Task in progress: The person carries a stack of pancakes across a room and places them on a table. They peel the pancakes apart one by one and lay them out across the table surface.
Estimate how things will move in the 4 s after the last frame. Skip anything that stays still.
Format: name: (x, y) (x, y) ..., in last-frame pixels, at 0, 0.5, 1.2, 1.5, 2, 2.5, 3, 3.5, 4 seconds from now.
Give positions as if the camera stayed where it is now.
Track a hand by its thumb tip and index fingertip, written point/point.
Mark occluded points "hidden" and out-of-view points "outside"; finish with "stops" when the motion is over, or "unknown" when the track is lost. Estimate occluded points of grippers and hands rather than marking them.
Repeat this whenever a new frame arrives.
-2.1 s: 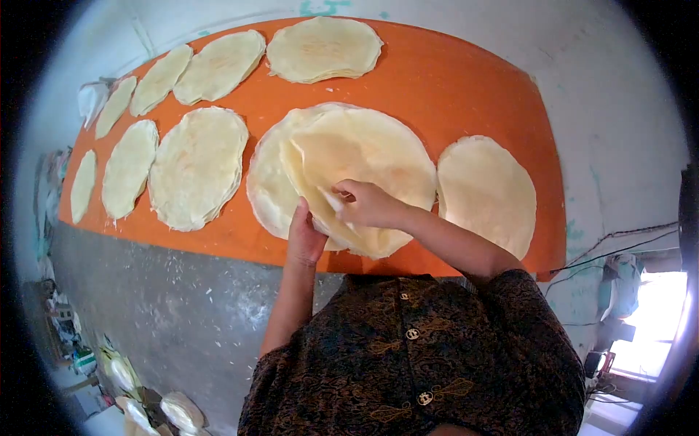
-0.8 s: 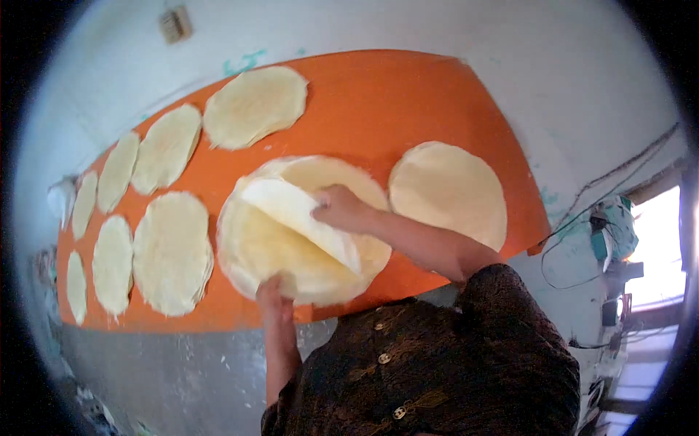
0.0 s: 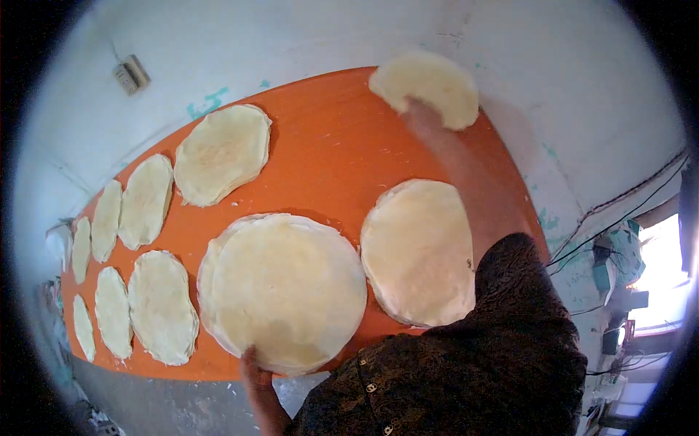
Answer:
thin round pancake: (424, 89) (436, 103) stops
thin round pancake: (287, 294) (290, 275) (317, 58) (366, 115) stops
stack of pancakes: (422, 253) (422, 253) (422, 253) (422, 253) (431, 255) (404, 257) (296, 305) stops
left hand: (252, 349)/(254, 338) (244, 329)/(251, 320) (310, 328)/(320, 324) (365, 301)/(366, 297) (392, 264)/(387, 261) (379, 250)/(379, 237) (223, 322)/(235, 291) (246, 336)/(257, 320) (250, 346)/(258, 331)
right hand: (400, 113)/(402, 106) (298, 343)/(285, 324) (368, 84)/(365, 71) (452, 209)/(458, 188) (492, 279)/(496, 276) (457, 275)/(454, 278) (380, 390)/(375, 380) (279, 362)/(272, 331) (284, 343)/(289, 333)

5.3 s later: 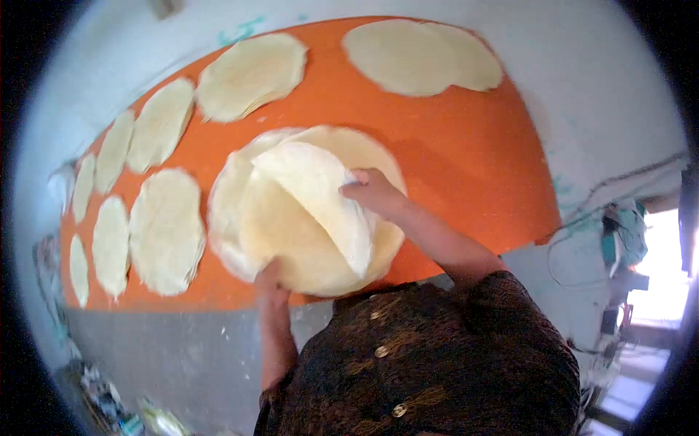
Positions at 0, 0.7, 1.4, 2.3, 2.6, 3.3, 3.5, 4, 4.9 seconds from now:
thin round pancake: (325, 198) (538, 59) (508, 124) stops
thin round pancake: hidden (324, 213) (326, 210) (326, 206) (331, 205) (528, 77) (548, 102) (520, 190) (520, 190)
left hand: (276, 261)/(279, 254) (276, 266)/(277, 257) (273, 250)/(287, 240) (291, 242)/(294, 233) (303, 245)/(298, 234) (274, 266)/(281, 262) (271, 267)/(277, 263) (283, 270)/(284, 260) (282, 250)/(288, 243)
right hand: (343, 192)/(338, 187) (520, 76)/(517, 72) (300, 258)/(295, 228) (308, 239)/(313, 232) (313, 230)/(314, 226) (573, 53)/(568, 50) (584, 139)/(580, 124) (504, 226)/(515, 208) (299, 252)/(296, 234)

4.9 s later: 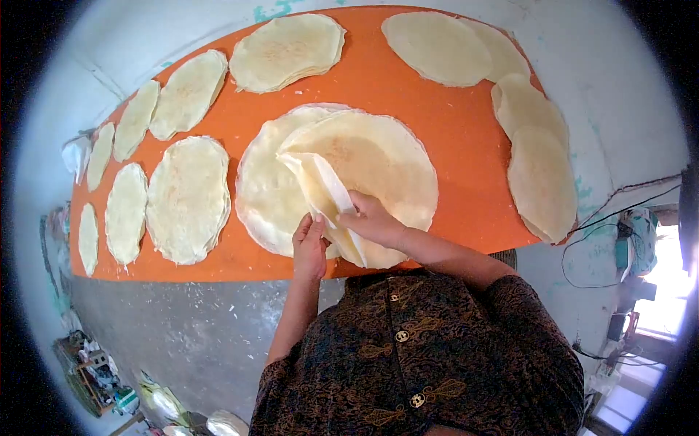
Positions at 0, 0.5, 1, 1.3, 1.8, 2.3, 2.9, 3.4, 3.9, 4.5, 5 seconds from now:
stack of pancakes: (360, 187) (360, 189) (345, 197) (353, 190) hidden hidden hidden hidden hidden hidden hidden
thin round pancake: (358, 185) (351, 187) (380, 153) (514, 68) (481, 93) stops
thin round pancake: hidden hidden (340, 203) (356, 189) (374, 188) (401, 159) (553, 163) (526, 168) stops
thin round pancake: hidden hidden hidden hidden hidden (319, 193) (318, 181) (319, 181) (320, 177) (332, 154) (530, 60)
left hand: (320, 216)/(326, 211) (319, 220)/(318, 210) (307, 234)/(306, 229) (304, 234)/(304, 230) (312, 224)/(319, 215) (276, 241)/(267, 235) (264, 233)/(264, 224) (311, 217)/(303, 204) (319, 210)/(290, 200) (275, 240)/(271, 236) (275, 241)/(274, 236)
right hand: (339, 219)/(336, 202) (338, 200)/(339, 204) (426, 121)/(422, 121) (553, 18)/(551, 18) (402, 182)/(399, 164) (429, 150)/(426, 149) (522, 193)/(527, 183) (290, 204)/(294, 184) (291, 195)/(292, 206) (365, 109)/(366, 114) (542, 34)/(538, 33)

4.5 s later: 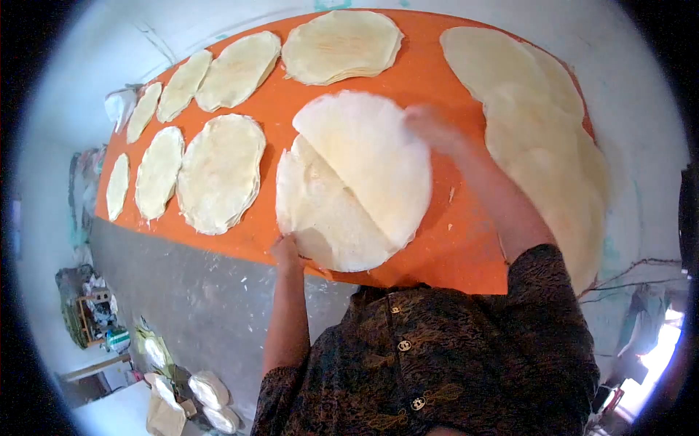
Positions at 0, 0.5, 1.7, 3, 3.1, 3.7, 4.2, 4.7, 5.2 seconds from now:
thin round pancake: (364, 163) (582, 109) (510, 200) (520, 226) stops
thin round pancake: (333, 213) (333, 213) (333, 213) (342, 198) (333, 198) (322, 197) (386, 138) (526, 55) (473, 138)
left hand: (293, 233)/(291, 228) (294, 233)/(295, 228) (295, 229)/(300, 227) (292, 230)/(300, 226) (293, 226)/(300, 223) (277, 208)/(277, 208) (279, 205)/(281, 205) stops
right hand: (405, 124)/(405, 130) (600, 83)/(596, 81) (473, 232)/(479, 229) (468, 275)/(482, 254) (402, 265)/(418, 233) (317, 221)/(321, 216) (435, 111)/(439, 111) (538, 24)/(539, 18) (430, 202)/(439, 185)

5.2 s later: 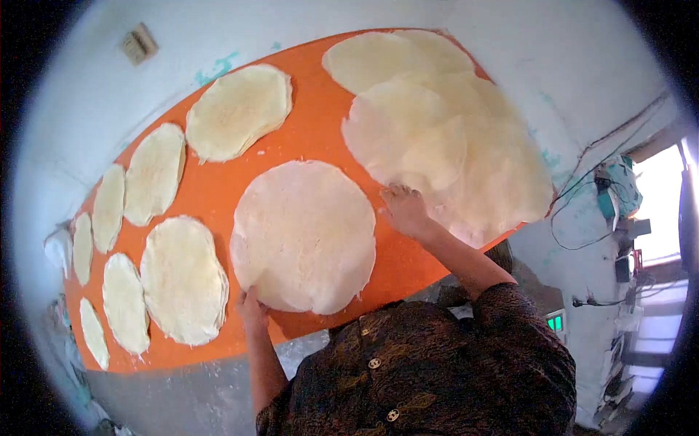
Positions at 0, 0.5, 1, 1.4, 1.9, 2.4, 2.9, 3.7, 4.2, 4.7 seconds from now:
thin translucent pancake: (304, 237) (301, 226) (350, 67) (346, 58) (350, 68) stops
stack of pancakes: (238, 112) (238, 112) (238, 112) (238, 112) (237, 113) (233, 121) (210, 209) (197, 272) (199, 275) (226, 273)
thin round pancake: hidden hidden hidden hidden hidden hidden hidden (174, 286) (171, 290) (183, 238)
left hand: (253, 286)/(256, 279) (268, 261)/(279, 256) (261, 265)/(240, 254) stops
right hand: (383, 214)/(383, 195) (301, 277)/(291, 255) (361, 0)/outside (313, 95)/(317, 75) (279, 98)/(287, 102) (256, 125)/(257, 128) (185, 251)/(181, 256) (193, 329)/(189, 306) (188, 328)/(181, 312) (190, 204)/(193, 203)

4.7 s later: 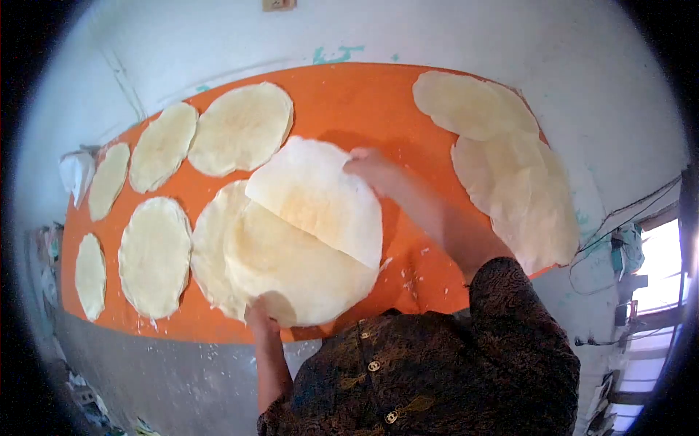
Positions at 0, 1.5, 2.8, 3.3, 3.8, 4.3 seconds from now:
stack of pancakes: (303, 253) (287, 254) (305, 247) (273, 261) (299, 256) (304, 251)
thin round pancake: (319, 199) (399, 91) stops
thin round pancake: (297, 264) (290, 249) (452, 135) stops
thin round pancake: hidden hidden (300, 243) (256, 268) (349, 205) (533, 171)
left hand: (261, 299)/(257, 292) (259, 289)/(262, 281) (242, 296)/(260, 281) (261, 291)/(265, 282) stops
right hand: (345, 169)/(343, 169) (282, 289)/(282, 269) (323, 240)/(323, 215) (285, 291)/(283, 278) (396, 178)/(399, 174) (555, 170)/(554, 163)

